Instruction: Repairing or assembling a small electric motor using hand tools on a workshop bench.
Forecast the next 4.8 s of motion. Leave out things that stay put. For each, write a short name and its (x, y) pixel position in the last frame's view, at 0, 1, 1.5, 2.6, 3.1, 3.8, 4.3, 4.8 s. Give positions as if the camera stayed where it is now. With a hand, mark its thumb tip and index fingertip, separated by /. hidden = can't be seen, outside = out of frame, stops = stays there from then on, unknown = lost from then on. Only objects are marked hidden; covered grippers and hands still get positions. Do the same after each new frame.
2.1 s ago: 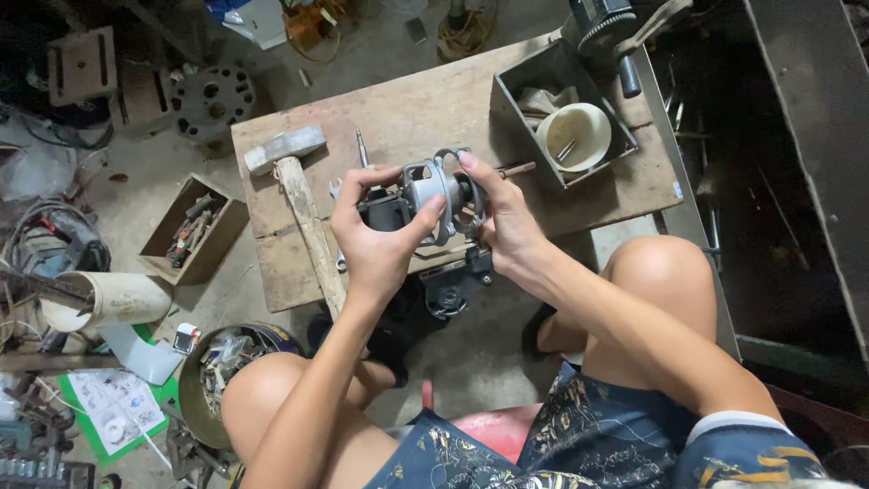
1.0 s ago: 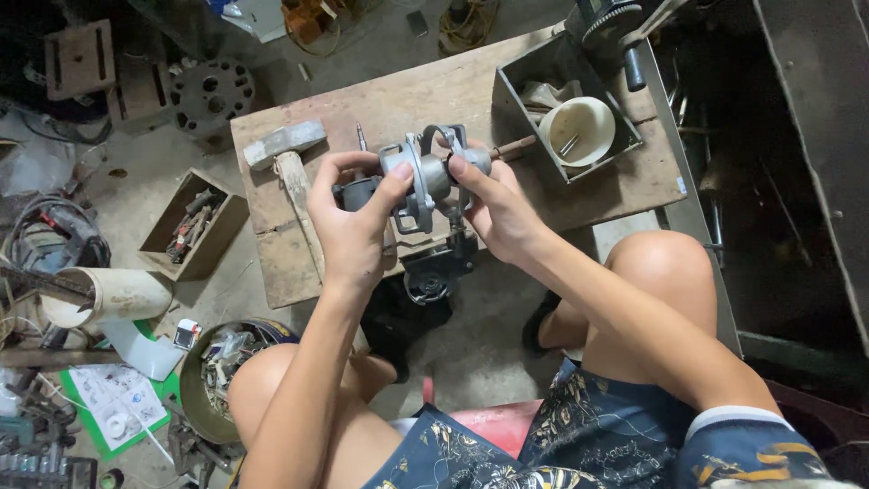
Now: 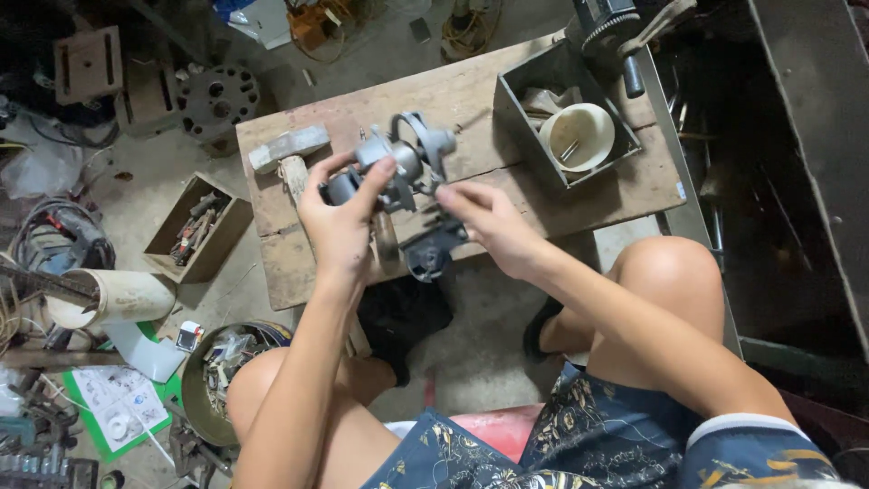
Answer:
small silver electric motor assembly: (398, 163) (385, 166) (391, 176) (444, 237) (439, 229) (427, 217) (434, 214) (418, 215)
left hand: (388, 166)/(364, 154) (370, 166)/(344, 151) (382, 191)/(352, 161) (451, 258)/(420, 212) (429, 238)/(406, 202) (403, 211)/(393, 194) (411, 200)/(400, 188) (395, 192)/(393, 192)
right hand: (445, 194)/(429, 196) (440, 228)/(424, 208) (462, 193)/(481, 157) (460, 297)/(435, 195) (468, 280)/(439, 182) (465, 269)/(434, 165) (435, 161)/(435, 169) (450, 159)/(442, 172)

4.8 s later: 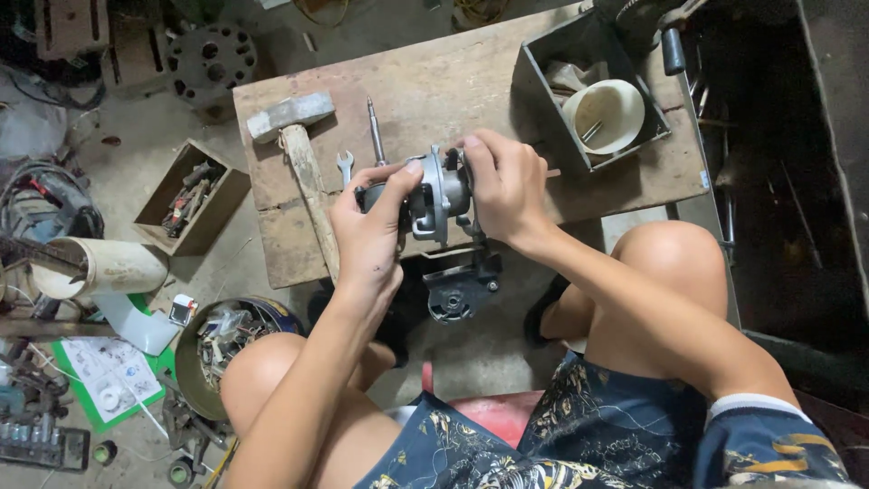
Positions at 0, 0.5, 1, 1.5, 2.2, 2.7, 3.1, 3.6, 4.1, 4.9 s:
small silver electric motor assembly: (434, 194) (437, 194) (439, 173) (452, 177) (445, 175) (448, 175) (446, 175) (448, 176) stops
left hand: (412, 169)/(408, 169) (394, 184)/(403, 182) (376, 168)/(389, 172) (449, 195)/(420, 165) (433, 185)/(409, 160) (433, 181)/(410, 160) (419, 169)/(405, 155) (428, 170)/(411, 157) (438, 169)/(416, 158) (437, 179)/(418, 161)
right hand: (471, 135)/(460, 150) (469, 138)/(457, 140) (476, 172)/(470, 126) (486, 157)/(467, 148) (480, 156)/(458, 162) (479, 166)/(467, 173) (474, 167)/(462, 166) (477, 161)/(461, 167) (480, 158)/(456, 157) (481, 166)/(458, 153)

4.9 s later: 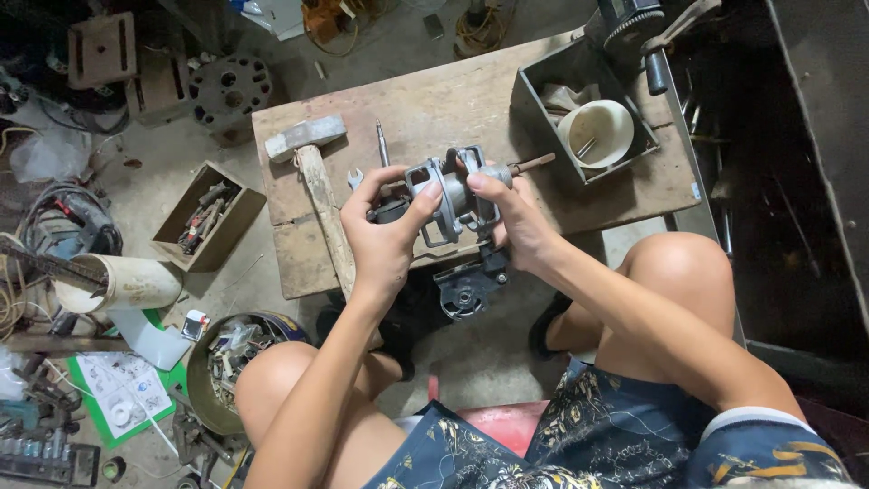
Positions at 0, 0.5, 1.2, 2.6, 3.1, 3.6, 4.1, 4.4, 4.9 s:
small silver electric motor assembly: (449, 194) (448, 194) (447, 194) (434, 191) (437, 194) (436, 194) (429, 195) stops
left hand: (435, 192)/(417, 176) (438, 196)/(421, 174) (436, 192)/(416, 171) (409, 192)/(391, 173) (421, 197)/(401, 173) (411, 194)/(397, 173) (408, 188)/(394, 173) stops
right hand: (476, 180)/(455, 169) (475, 186)/(465, 184) (474, 181)/(461, 182) (464, 184)/(435, 159) (460, 196)/(435, 161) (463, 179)/(428, 163) (457, 188)/(429, 171) (457, 185)/(432, 184) (456, 182)/(434, 182)

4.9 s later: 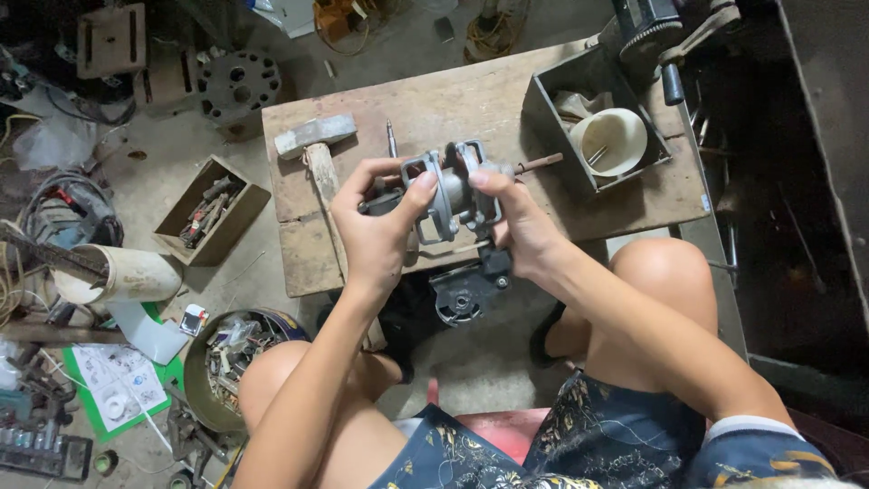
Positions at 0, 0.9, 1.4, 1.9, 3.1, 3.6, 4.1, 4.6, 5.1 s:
small silver electric motor assembly: (447, 190) (484, 188) (488, 181) (482, 196) (473, 230) (468, 232) (461, 228) (460, 224) (466, 200)
small metal bolt: hidden hidden hidden (446, 221) (440, 222) (425, 224) (415, 210) (418, 202) (426, 211)
left hand: (430, 180)/(415, 167) (379, 210)/(364, 205) (387, 189)/(381, 183) (449, 220)/(441, 215) (439, 228)/(428, 214) (430, 228)/(411, 219) (413, 211)/(402, 204) (412, 203)/(403, 192) (418, 213)/(411, 205)
right hand: (477, 179)/(452, 178) (518, 164)/(499, 170) (523, 160)/(498, 166) (518, 172)/(471, 159) (504, 227)/(455, 179) (500, 231)/(443, 176) (498, 216)/(446, 174) (488, 205)/(444, 174) (498, 177)/(457, 166)

